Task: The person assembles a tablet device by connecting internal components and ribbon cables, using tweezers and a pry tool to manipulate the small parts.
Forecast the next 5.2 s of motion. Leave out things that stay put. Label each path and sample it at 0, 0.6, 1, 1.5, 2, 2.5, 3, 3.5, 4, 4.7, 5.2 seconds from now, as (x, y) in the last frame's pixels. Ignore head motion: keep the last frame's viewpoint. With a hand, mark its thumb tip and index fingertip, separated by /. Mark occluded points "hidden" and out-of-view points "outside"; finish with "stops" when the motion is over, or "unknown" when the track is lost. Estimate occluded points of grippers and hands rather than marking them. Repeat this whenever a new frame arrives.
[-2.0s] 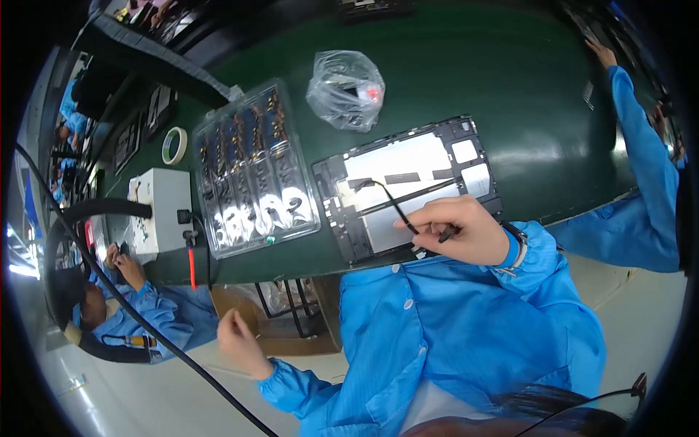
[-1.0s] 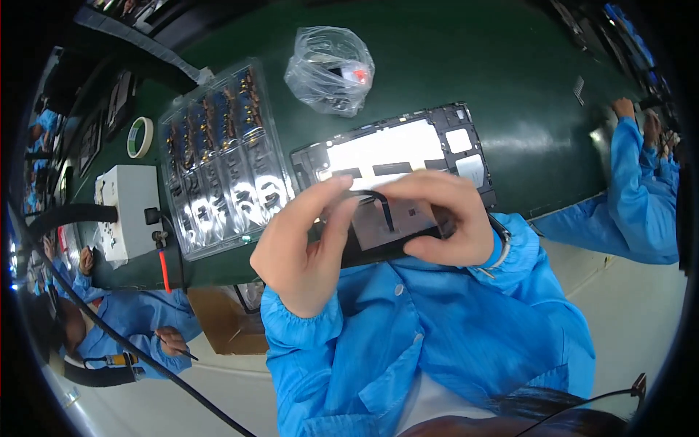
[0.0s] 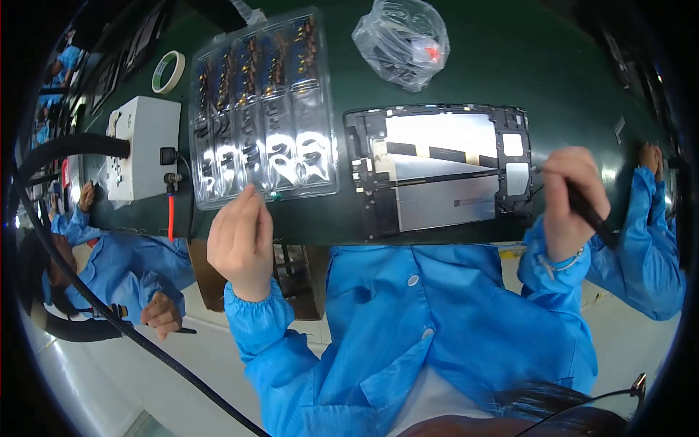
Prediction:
black tweezers: (588, 213) (473, 154) (446, 161) (553, 144) (564, 142) (544, 155) (539, 150) (561, 153) (461, 153) (502, 138) hidden
open tablet assembly: (439, 172) (439, 172) (439, 172) (439, 172) (439, 172) (439, 172) (439, 172) (439, 172) (433, 173) (454, 172) (587, 204)
black ribbon cable: (537, 188) (517, 153) (506, 138) (496, 123) (498, 120) (484, 128) (492, 130) (497, 119) hidden hidden hidden
left hand: (251, 204)/(252, 196) (258, 213)/(267, 185) (380, 140)/(426, 95) (412, 147)/(464, 104) (397, 146)/(443, 122) (414, 140)/(433, 124) (438, 135)/(459, 131) (448, 177)/(468, 166) (423, 254)/(441, 235) (454, 229)/(443, 192) (532, 260)/(581, 249)
right hand: (545, 170)/(545, 164) (473, 128)/(469, 112) (463, 140)/(452, 119) (537, 139)/(533, 111) (532, 136)/(527, 116) (514, 139)/(519, 123) (515, 139)/(518, 119) (546, 126)/(546, 104) (470, 129)/(449, 109) (502, 120)/(494, 83) (564, 99)/(574, 56)

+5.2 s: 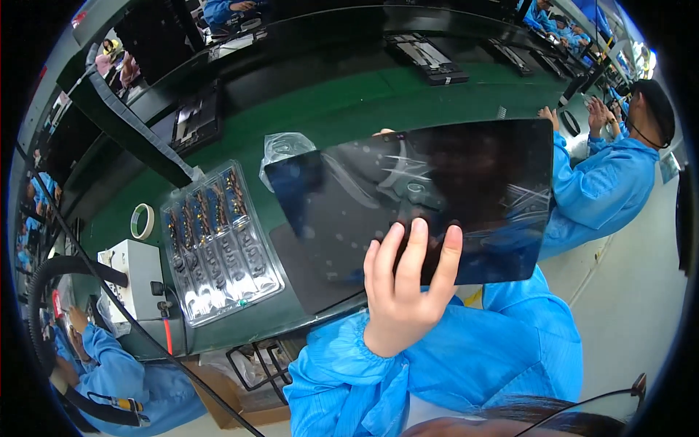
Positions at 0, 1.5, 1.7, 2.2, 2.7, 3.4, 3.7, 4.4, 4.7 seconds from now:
black tweezers: hidden hidden (480, 196) (356, 62) (368, 72) (382, 85) (388, 90) (461, 196) (399, 274)
open tablet assembly: (421, 202) (358, 249) (370, 231) (278, 83) (262, 94) stops
open tablet assembly: (424, 55) (424, 55) (424, 55) (424, 55) (424, 55) (362, 57) (357, 58) (412, 132) (392, 174)
black ribbon cable: hidden (375, 205) (400, 177) hidden hidden hidden hidden hidden hidden
black foam pad: (317, 268) (350, 249) (358, 231) (281, 100) (263, 105) stops
black foam pad: (439, 74) (439, 74) (439, 74) (439, 74) (439, 74) (370, 80) (361, 83) (422, 181) (377, 238)
left hand: (434, 267)/(452, 232) (326, 329)/(303, 311) (335, 324)/(314, 304) (322, 292)/(319, 272) (321, 301)/(321, 281) (317, 310)/(326, 293) (312, 309)/(323, 291) (342, 308)/(354, 292) (356, 304)/(370, 288)
right hand: (397, 146)/(379, 114) (428, 235)/(427, 205) (460, 209)/(448, 184) (338, 69)/(341, 72) (332, 76)/(341, 63) (390, 85)/(397, 63) (391, 93)/(374, 67) (466, 176)/(456, 156) (401, 264)/(403, 235)

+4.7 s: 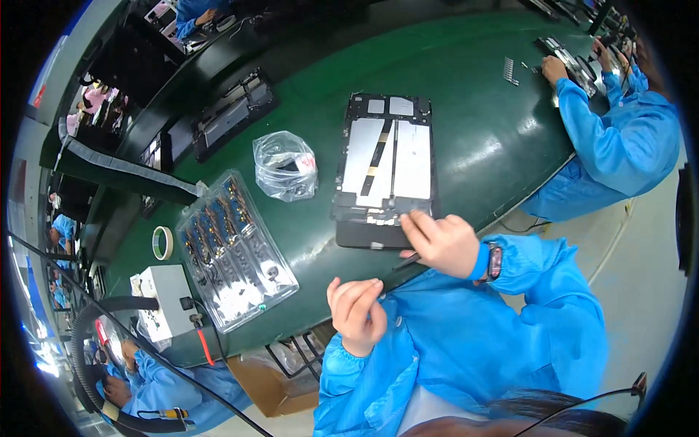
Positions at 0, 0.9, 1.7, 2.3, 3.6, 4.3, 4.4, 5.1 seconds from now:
black tweezers: (410, 261) (425, 167) (424, 149) (304, 146) (310, 131) (346, 219) (347, 227) (270, 329)
open tablet assembly: (386, 160) (354, 219) (356, 239) stops
black foam pad: (380, 229) (351, 235) hidden hidden hidden hidden hidden hidden
tiny black ring: hidden hidden hidden hidden (280, 170) (300, 253) (298, 260) (252, 352)
left hand: (367, 298)/(377, 284) (351, 285)/(300, 257) (325, 250)/(298, 214) (322, 198)/(303, 180) (230, 208)/(239, 178) (251, 228)/(257, 183) (248, 236)/(253, 190) (219, 346)/(200, 313)
right hand: (412, 250)/(409, 221) (424, 165)/(416, 148) (403, 136)/(389, 144) (297, 164)/(289, 156) (299, 149)/(290, 141) (333, 246)/(314, 229) (335, 256)/(316, 238) (264, 352)/(255, 341)

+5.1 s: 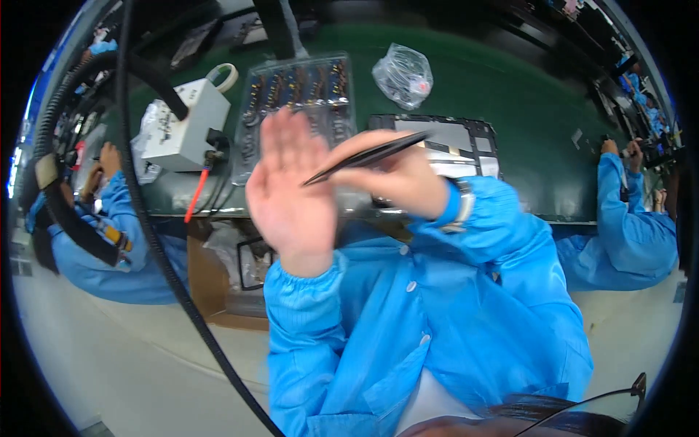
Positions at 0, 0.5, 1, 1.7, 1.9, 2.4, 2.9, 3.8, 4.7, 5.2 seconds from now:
black tweezers: (367, 157) (238, 223) (186, 255) (466, 118) (470, 120) (474, 124) (473, 122) (529, 136) (536, 137) (457, 158)
black ribbon cable: hidden hidden hidden hidden hidden hidden hidden hidden (252, 99) (396, 155)
tiny black ring: (304, 185) hidden hidden (432, 122) (435, 121) (436, 123) (436, 121) hidden hidden hidden
left hand: (257, 165)/(268, 117) (171, 264)/(171, 257) (154, 296)/(141, 275) (430, 129)/(432, 116) (430, 131)/(431, 119) (428, 138)/(433, 119) (427, 136)/(431, 119) (332, 168)/(351, 141) (247, 94)/(246, 86) (369, 168)/(385, 149)
right hand: (337, 180)/(330, 166) (163, 267)/(164, 259) (169, 254)/(168, 262) (454, 123)/(450, 117) (455, 125)/(450, 119) (459, 128)/(455, 120) (457, 127)/(454, 118) (516, 140)/(514, 126) (516, 136)/(510, 138) (425, 167)/(401, 157)

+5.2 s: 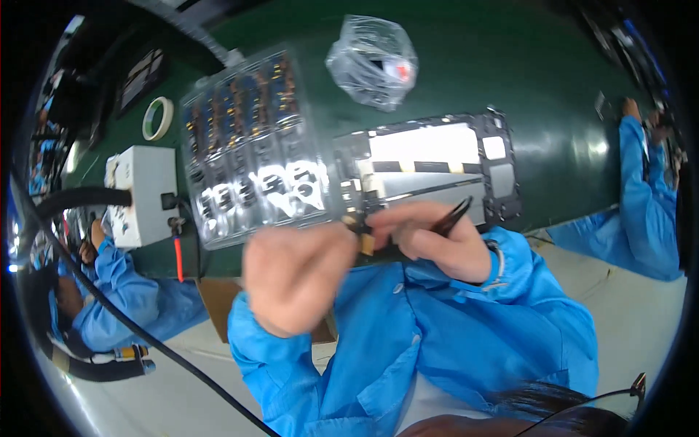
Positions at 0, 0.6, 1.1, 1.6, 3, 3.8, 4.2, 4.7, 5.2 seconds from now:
black tweezers: (452, 217) (470, 262) (447, 270) (459, 243) (475, 287) (575, 170) (445, 164) (439, 171) (515, 146)
black ribbon cable: (363, 232) (428, 201) (414, 256) (398, 206) (406, 226) (525, 164) (431, 120) (429, 120) (461, 138)
left hand: (331, 256)/(343, 241) (417, 234)/(424, 215) (281, 245)/(281, 239) (242, 298)/(238, 296) (389, 226)/(387, 220) (267, 249)/(271, 237) (384, 180)/(401, 119) (400, 142)/(426, 73) (397, 162)/(435, 109)
right hand: (406, 240)/(373, 223) (430, 243)/(425, 223) (423, 267)/(412, 252) (420, 251)/(406, 244) (410, 251)/(409, 235) (529, 137)/(529, 128) (449, 137)/(441, 122) (447, 145)/(445, 136) (506, 136)/(503, 118)

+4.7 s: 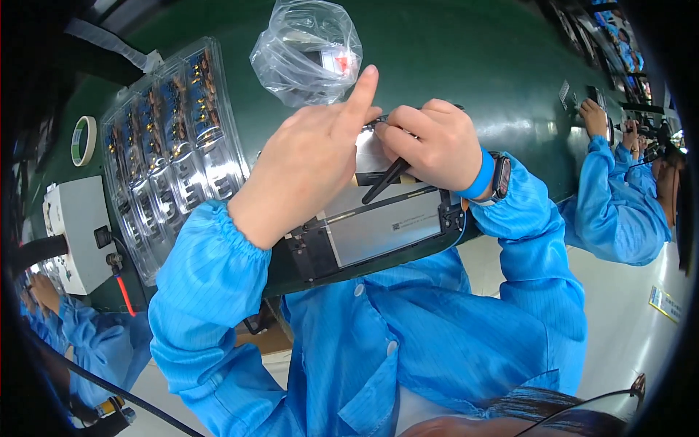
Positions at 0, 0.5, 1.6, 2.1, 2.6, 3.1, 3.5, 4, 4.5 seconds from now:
black tweezers: (387, 179) (472, 144) (469, 158) (463, 148) (497, 151) (421, 186) (402, 165) (391, 166) hidden
open tablet assembly: (369, 199) (369, 199) (369, 199) (369, 199) (369, 199) (369, 199) (366, 196) (371, 208) (531, 172)
black ribbon cable: (375, 123) (412, 138) (416, 136) (417, 133) (430, 132) (398, 134) (384, 136) hidden hidden
left hand: (340, 149)/(373, 68) (338, 173)/(382, 110) (338, 167)/(374, 146) (357, 160)/(373, 147) (362, 162)/(379, 143) (353, 266)/(373, 221) (386, 302)/(403, 265) (379, 275)/(394, 251) (487, 259)/(547, 209)
right hand: (396, 148)/(393, 139) (462, 132)/(459, 113) (454, 135)/(457, 120) (453, 134)/(454, 115) (470, 125)/(475, 101) (422, 149)/(400, 137) (409, 139)/(381, 123) (403, 149)/(376, 139) (492, 88)/(475, 40)

